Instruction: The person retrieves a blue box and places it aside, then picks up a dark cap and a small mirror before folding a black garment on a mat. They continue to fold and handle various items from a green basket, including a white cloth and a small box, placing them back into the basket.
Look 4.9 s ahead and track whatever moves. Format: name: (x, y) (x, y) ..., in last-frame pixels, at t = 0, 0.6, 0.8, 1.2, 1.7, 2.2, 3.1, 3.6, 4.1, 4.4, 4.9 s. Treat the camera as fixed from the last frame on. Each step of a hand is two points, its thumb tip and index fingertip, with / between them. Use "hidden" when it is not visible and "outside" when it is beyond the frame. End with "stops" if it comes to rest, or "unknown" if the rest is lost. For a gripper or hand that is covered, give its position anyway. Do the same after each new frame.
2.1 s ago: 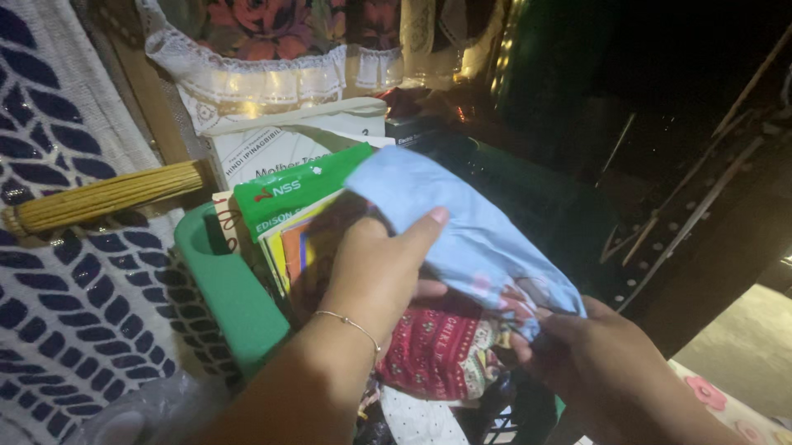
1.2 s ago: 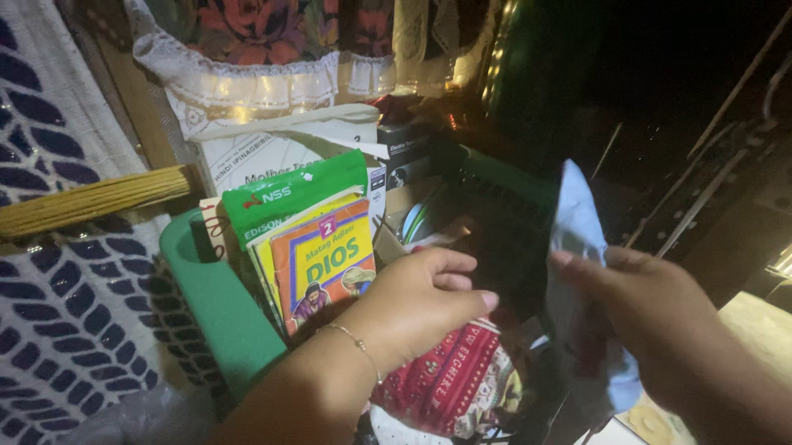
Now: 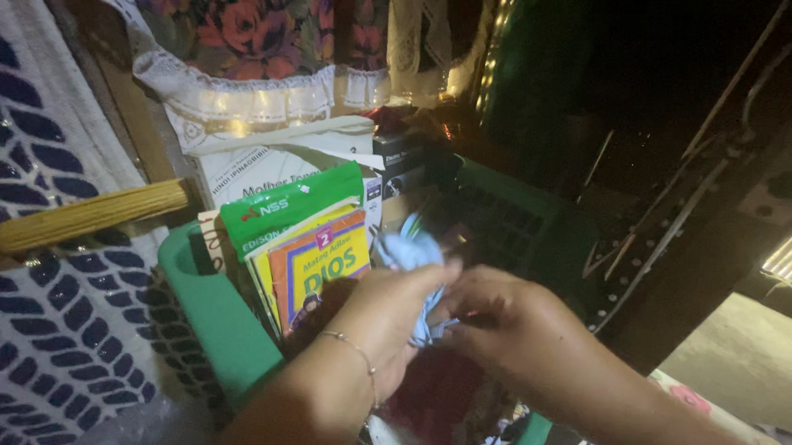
light blue plastic packet: (416, 272) (405, 279) (412, 281) (435, 255) (393, 273) (403, 245) hidden hidden hidden hidden hidden
small green and white box: hidden hidden hidden hidden hidden hidden hidden hidden hidden (445, 205) (371, 192)
left hand: (444, 272)/(443, 274) (392, 275)/(390, 277) (400, 275)/(394, 277) (430, 241)/(420, 233) (393, 246)/(388, 248) (386, 243)/(379, 244) (442, 234)/(412, 255) (476, 250)/(464, 245) (476, 276)/(460, 252) (444, 241)/(439, 224) (371, 212)/(358, 184)
right hand: (441, 335)/(431, 324) (504, 284)/(495, 284) (506, 285)/(496, 286) (487, 282)/(480, 272) (455, 272)/(417, 239) (445, 271)/(422, 244) (446, 303)/(448, 300) (560, 324)/(559, 308) (519, 290)/(540, 249) (479, 221)/(480, 193) (401, 255)/(382, 268)

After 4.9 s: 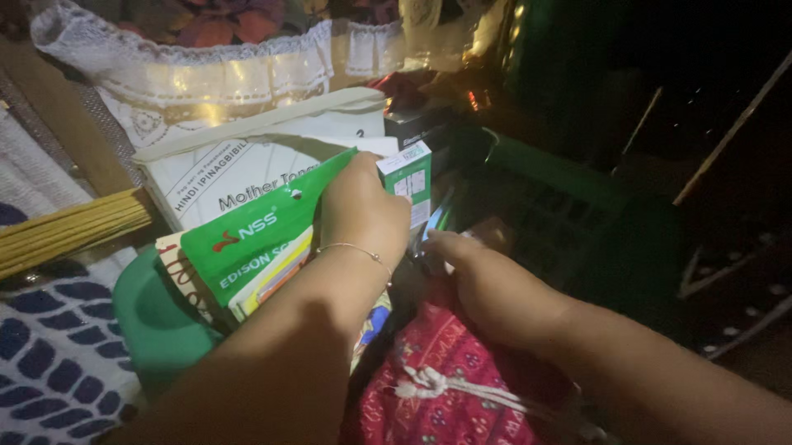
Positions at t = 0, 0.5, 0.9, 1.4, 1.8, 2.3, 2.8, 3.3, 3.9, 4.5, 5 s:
small green and white box: (408, 185) (394, 180) (428, 215) (422, 232) (406, 226) (399, 254) (410, 211) stops
green-handled screwdriver: hidden hidden hidden hidden hidden hidden (439, 233) (488, 190) (445, 188) (454, 187) (409, 153)
left hand: (393, 198)/(380, 163) (389, 194)/(366, 164) (393, 222)/(396, 191) (382, 213)/(378, 195) (379, 204)/(380, 194) (417, 197)/(382, 194) (400, 207)/(402, 193) (451, 192)/(443, 176) (392, 155)/(400, 188) (382, 128)/(405, 187) (391, 128)/(391, 153)
right hand: (427, 250)/(404, 262) (431, 267)/(431, 231) (432, 238)/(441, 227) (425, 267)/(437, 269) (424, 261)/(434, 249) (426, 278)/(405, 238) (489, 233)/(478, 203) (573, 208)/(561, 183) (549, 221)/(533, 194) (580, 223)/(557, 212) (542, 259)/(517, 266)

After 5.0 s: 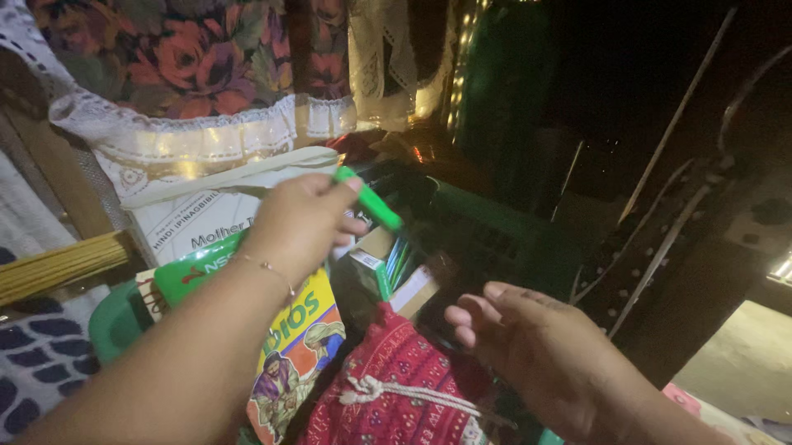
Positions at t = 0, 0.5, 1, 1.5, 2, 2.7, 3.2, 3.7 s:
green-handled screwdriver: (375, 204) (337, 211) (356, 215) (362, 251) (338, 249) (359, 235) stops
red patterned drawstring pouch: (396, 389) (396, 389) (396, 389) (396, 389) (396, 389) (446, 412) (522, 298) (542, 370)
left hand: (355, 185)/(358, 207) (338, 194)/(321, 200) (359, 202)/(339, 205) (355, 237)/(342, 222) (332, 270)/(327, 253) (449, 365)/(391, 365) (399, 337)/(387, 337) (389, 338)/(377, 330)
right hand: (508, 292)/(488, 300) (495, 287)/(476, 302) (498, 280)/(476, 290) (501, 288)/(480, 294) (480, 292)/(460, 295) (467, 400)/(472, 368) (561, 358)/(553, 329) (568, 345)/(552, 343)

